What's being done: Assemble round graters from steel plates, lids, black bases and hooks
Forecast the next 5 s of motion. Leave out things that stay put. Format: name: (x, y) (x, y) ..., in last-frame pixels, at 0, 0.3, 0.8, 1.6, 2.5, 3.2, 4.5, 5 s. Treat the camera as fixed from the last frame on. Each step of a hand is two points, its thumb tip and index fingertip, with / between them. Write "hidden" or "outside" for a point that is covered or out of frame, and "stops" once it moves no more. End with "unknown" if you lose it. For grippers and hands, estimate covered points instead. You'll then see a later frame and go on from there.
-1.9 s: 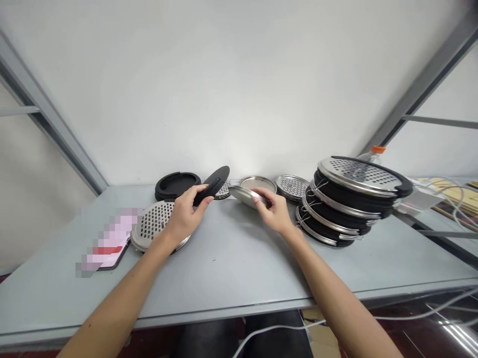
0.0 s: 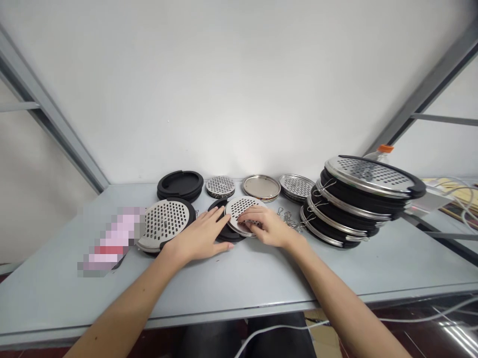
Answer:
round black plastic base: (227, 221) (227, 221) (232, 221) (236, 222) (236, 222) (240, 223) stops
left hand: (233, 245)/(231, 216) (235, 244)/(233, 215) (240, 236)/(237, 212) (239, 236)/(237, 213) (240, 237)/(238, 217) (240, 239)/(227, 200) (239, 240)/(228, 201) (240, 244)/(230, 203)
right hand: (252, 225)/(238, 226) (252, 217)/(241, 215) (251, 211)/(246, 204) (248, 213)/(242, 208) (244, 215)/(238, 210) (251, 224)/(247, 199) (257, 239)/(249, 200) (256, 241)/(250, 199)

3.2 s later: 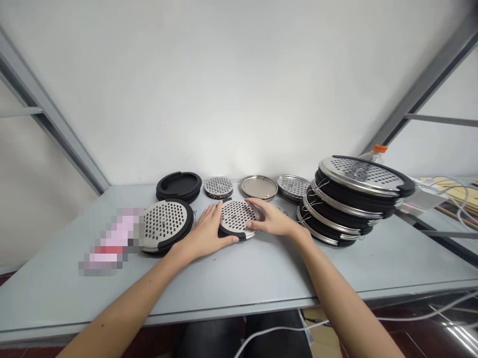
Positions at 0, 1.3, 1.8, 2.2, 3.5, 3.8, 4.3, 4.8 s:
right hand: (248, 224)/(244, 199) (253, 238)/(247, 200) (253, 240)/(247, 199) stops

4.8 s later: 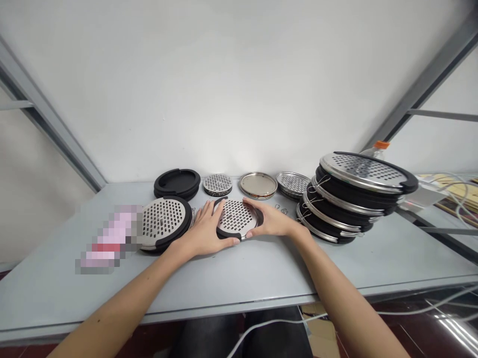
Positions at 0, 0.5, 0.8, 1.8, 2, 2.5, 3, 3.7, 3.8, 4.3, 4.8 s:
round black plastic base: (237, 221) (236, 221) (236, 221) (236, 218) (233, 216) (232, 206) (237, 208) (242, 219) (244, 224) (242, 231) (242, 228)
steel plate with perforated lid: (238, 216) (237, 216) (237, 216) (237, 212) (235, 210) (239, 201) (236, 186) (241, 189) hidden hidden hidden
left hand: (238, 241)/(224, 200) (237, 241)/(226, 199) (238, 241)/(229, 200) (236, 236)/(237, 209) (237, 231)/(240, 212) (229, 209)/(232, 199) unknown
right hand: (249, 238)/(243, 198) (249, 238)/(242, 199) (248, 238)/(241, 201) (246, 229)/(241, 202) (249, 211)/(242, 199) (248, 204)/(247, 184) (246, 196)/(248, 175) (243, 198)/(241, 190) (241, 201)/(238, 196) (236, 211)/(235, 206) (241, 204)/(238, 199)

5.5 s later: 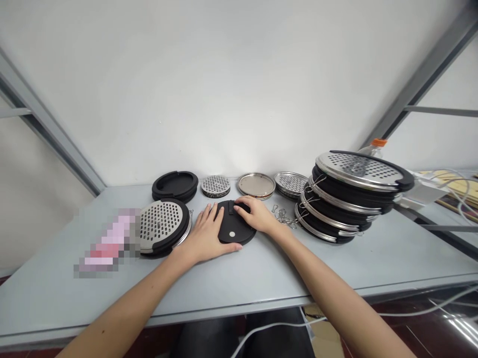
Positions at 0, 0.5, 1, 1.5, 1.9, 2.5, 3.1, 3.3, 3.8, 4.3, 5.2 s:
round black plastic base: (235, 223) (234, 223) (234, 224) (234, 224) (234, 223) (239, 231) stops
small wire hook: hidden hidden hidden (252, 195) (251, 203) (249, 201) (231, 213) (238, 208) (254, 193) (253, 193) (250, 200)
left hand: (240, 248)/(223, 207) (239, 248)/(224, 208) (239, 248)/(225, 209) (239, 248)/(225, 209) (237, 248)/(227, 211) (236, 238)/(232, 213) (227, 218)/(230, 217) (226, 214)/(227, 208) (225, 207)/(220, 195) (225, 206)/(222, 195) (227, 211)/(225, 200)
right hand: (236, 207)/(234, 204) (243, 206)/(249, 202) (246, 204)/(255, 200) (248, 198)/(247, 186) (255, 205)/(250, 201) (248, 198)/(246, 196) (234, 210)/(233, 208) (237, 204)/(237, 203) (252, 188)/(252, 189) (254, 189)/(250, 191) (247, 202)/(248, 186)

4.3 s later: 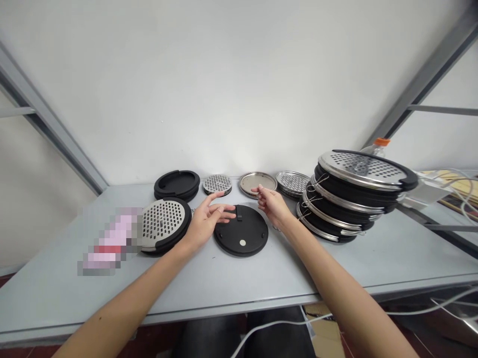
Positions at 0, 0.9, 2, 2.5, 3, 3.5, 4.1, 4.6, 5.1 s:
small wire hook: (255, 192) (252, 199) (248, 203) (247, 206) (245, 203) (244, 202) (239, 205) (235, 208) (233, 211)
left hand: (227, 205)/(225, 195) (229, 210)/(227, 199) (224, 208)/(219, 200) (224, 208)/(220, 199) (226, 209)/(223, 200) (228, 212)/(226, 203) (228, 213)/(227, 205) (230, 214)/(232, 207) (230, 214)/(233, 209)
right hand: (257, 189)/(252, 191) (249, 201)/(250, 185) (244, 207)/(239, 194) (245, 208)/(238, 193) (244, 204)/(244, 187) (244, 201)/(245, 184) (243, 204)/(238, 195) (239, 210)/(236, 204) (236, 216)/(235, 207)

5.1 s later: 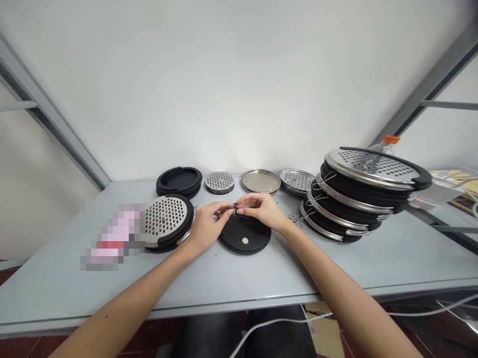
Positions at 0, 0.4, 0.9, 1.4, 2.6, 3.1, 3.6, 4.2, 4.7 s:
small wire hook: (235, 208) (234, 207) (234, 212) (231, 208) (252, 190) (244, 196) (242, 203) stops
left hand: (232, 210)/(235, 206) (230, 207)/(233, 207) (230, 208)/(232, 207) (227, 207)/(229, 206) (237, 219)/(239, 205) (240, 230)/(236, 209) (238, 222)/(235, 206) (243, 213)/(242, 207) (242, 213)/(241, 208)
right hand: (239, 213)/(237, 204) (238, 215)/(235, 206) (239, 209)/(233, 204) (237, 210)/(231, 206) (254, 192)/(254, 186) (246, 199)/(242, 195) (247, 203)/(237, 201) stops

